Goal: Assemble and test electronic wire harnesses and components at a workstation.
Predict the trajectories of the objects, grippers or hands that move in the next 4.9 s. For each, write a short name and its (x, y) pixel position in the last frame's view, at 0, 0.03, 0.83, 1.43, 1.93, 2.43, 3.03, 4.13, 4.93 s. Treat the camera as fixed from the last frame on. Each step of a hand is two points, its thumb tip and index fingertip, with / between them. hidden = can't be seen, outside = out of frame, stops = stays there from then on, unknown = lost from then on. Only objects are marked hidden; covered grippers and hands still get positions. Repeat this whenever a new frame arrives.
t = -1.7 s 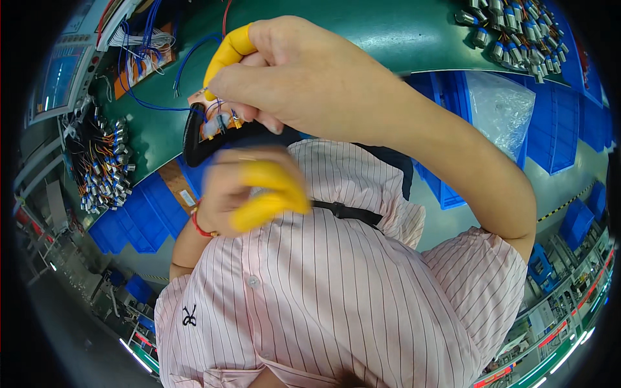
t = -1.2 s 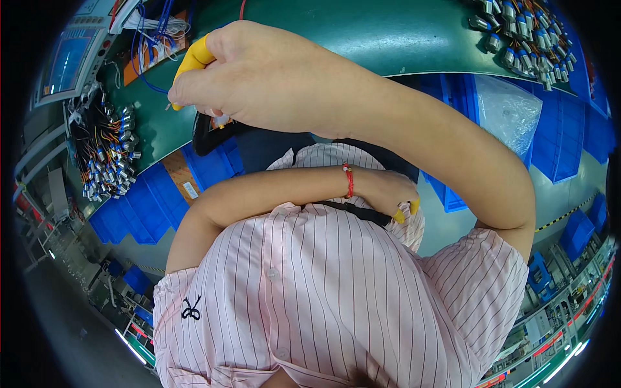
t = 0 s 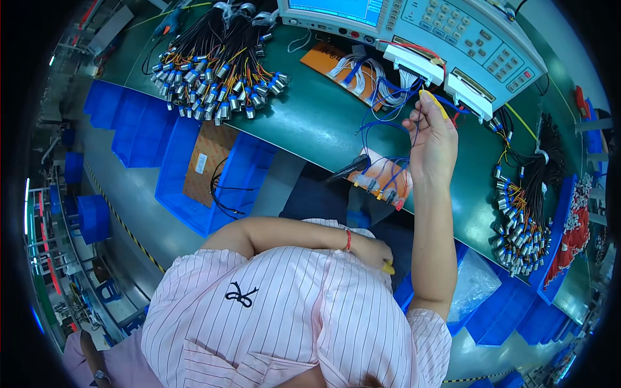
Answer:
blue test lead wire: (415, 131) (415, 130) (415, 117) (413, 112) (411, 108) (412, 108) (416, 120) (424, 174) (424, 174)
left hand: (381, 273)/(384, 269) (381, 268)/(383, 264) (373, 273)/(377, 269) (376, 283)/(377, 277) (375, 274)/(380, 273) (392, 270)/(406, 263) (372, 247)/(377, 242) (276, 248)/(285, 256) (270, 220)/(268, 220)
right hand: (429, 98)/(421, 96) (428, 96)/(421, 95) (430, 91)/(425, 90) (426, 86)/(423, 86) (426, 86)/(421, 86) (426, 86)/(421, 86) (426, 89)/(422, 89) (417, 261)/(414, 258) (416, 270)/(413, 266)

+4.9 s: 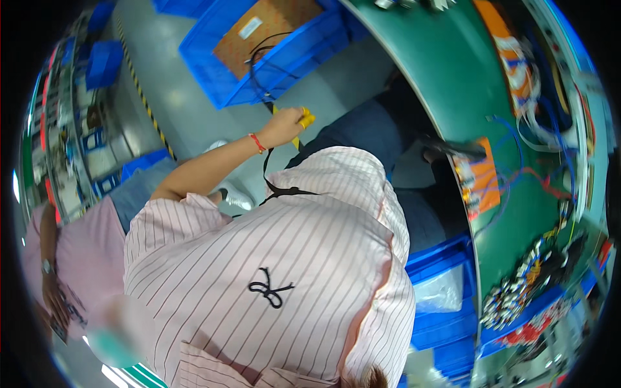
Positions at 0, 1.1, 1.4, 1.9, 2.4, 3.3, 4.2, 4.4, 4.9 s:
left hand: (309, 122)/(306, 121) (423, 150)/(431, 147) (411, 176)/(418, 171) (358, 229)/(367, 218) (380, 219)/(384, 208) (397, 188)/(403, 181) (392, 218)/(395, 206) (374, 181)/(376, 168) (334, 147)/(333, 143)
right hand: (415, 252)/(414, 245) (403, 188)/(408, 177) (365, 263)/(368, 253) (387, 262)/(386, 256) (400, 227)/(395, 233) (396, 174)/(393, 182) (428, 220)/(427, 220) (416, 236)/(415, 232) (417, 247)/(421, 243)

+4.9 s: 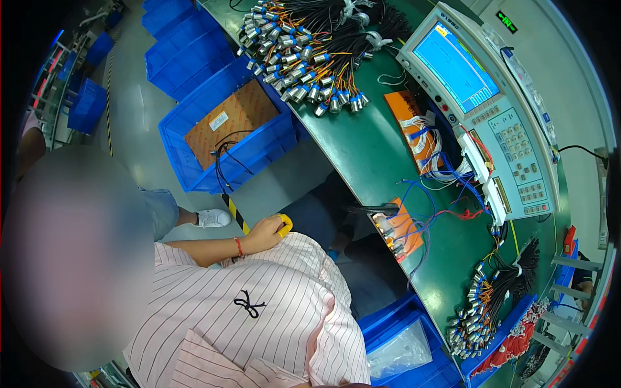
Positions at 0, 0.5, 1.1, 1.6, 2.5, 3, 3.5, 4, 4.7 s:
left hand: (283, 231)/(281, 228) (345, 233)/(352, 227) (350, 231)/(349, 238) (371, 232)/(374, 243) (370, 247)/(373, 248) (375, 250)/(378, 250) (375, 248)/(379, 252) (375, 248)/(374, 256) (373, 248)/(372, 258)
right hand: (368, 312)/(371, 309) (384, 299)/(389, 295) (453, 253)/(453, 247) (389, 264)/(406, 263) (391, 265)/(408, 262) (394, 268)/(410, 263) (396, 269)/(412, 263) (433, 284)/(446, 281) (477, 239)/(478, 236)

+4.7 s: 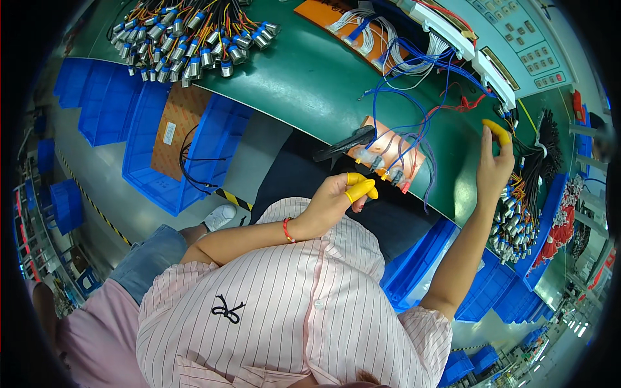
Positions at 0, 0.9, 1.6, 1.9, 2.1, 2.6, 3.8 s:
black-handled scissors: hidden hidden (410, 217) (405, 208) (404, 204) (405, 203) (427, 180)
left hand: (368, 185)/(373, 196) (367, 188)/(375, 192) (386, 218)/(399, 213) (385, 214)/(399, 207) (387, 205)/(398, 203) (388, 207)/(400, 207) (418, 173)/(414, 196)
right hand: (487, 129)/(487, 125) (561, 160)/(554, 146) (396, 238)/(430, 216) (392, 231)/(428, 205) (391, 225)/(428, 202) (393, 224)/(430, 200) (412, 189)/(438, 170)

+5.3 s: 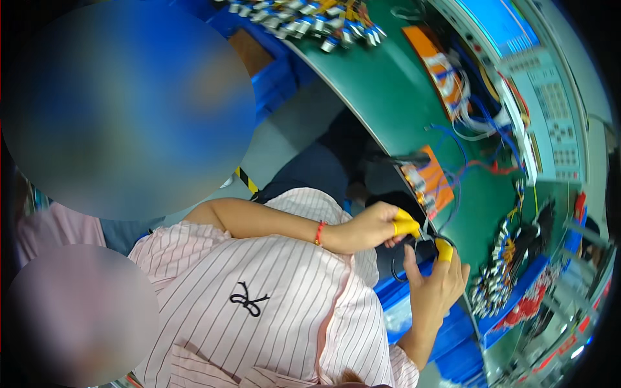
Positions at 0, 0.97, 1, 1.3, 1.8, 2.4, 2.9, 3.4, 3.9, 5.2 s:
black-handled scissors: (427, 239) (433, 228) (433, 228) (432, 227) (432, 227) (433, 227) stops
left hand: (409, 230)/(414, 234) (409, 229)/(420, 227) (409, 230)/(421, 227) (418, 225)/(423, 228) (410, 232)/(422, 229) (411, 231)/(423, 228) (418, 227)/(423, 231) (419, 225)/(423, 230) (420, 224)/(422, 232) (415, 227)/(423, 230)
right hand: (412, 249)/(440, 249) (418, 241)/(450, 236) (419, 241)/(450, 235) (419, 241)/(451, 233) (419, 241)/(452, 237) (419, 241)/(453, 237) (419, 240)/(454, 240) (420, 241)/(454, 238) (422, 240)/(454, 230) (426, 236)/(457, 228)

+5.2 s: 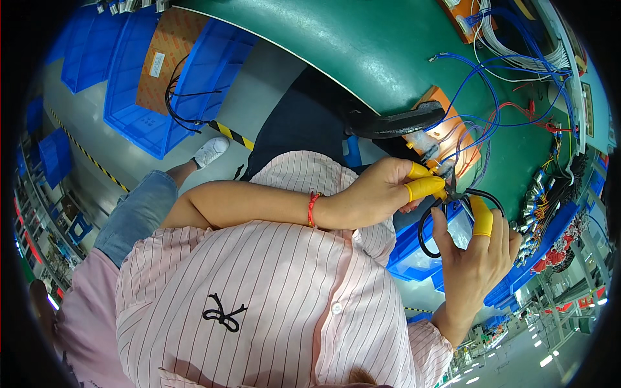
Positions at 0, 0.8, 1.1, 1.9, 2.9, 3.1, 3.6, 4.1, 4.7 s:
black-handled scissors: (453, 194) (451, 195) (450, 196) (451, 196) (451, 199) (452, 198) (453, 200) (452, 197) (468, 202)
left hand: (426, 191)/(438, 192) (424, 192)/(437, 191) (425, 191)/(437, 193) (418, 194)/(437, 192) (436, 192)/(442, 198) (431, 195)/(442, 197) (432, 196)/(442, 197) (425, 193)/(438, 190) (418, 180)/(426, 178)
right hand: (440, 210)/(481, 204) (436, 214)/(479, 208) (438, 211)/(479, 208) (439, 214)/(478, 202) (439, 213)/(480, 202) (438, 215)/(479, 202) (438, 217)/(481, 205) (439, 215)/(479, 206) (451, 218)/(497, 215)

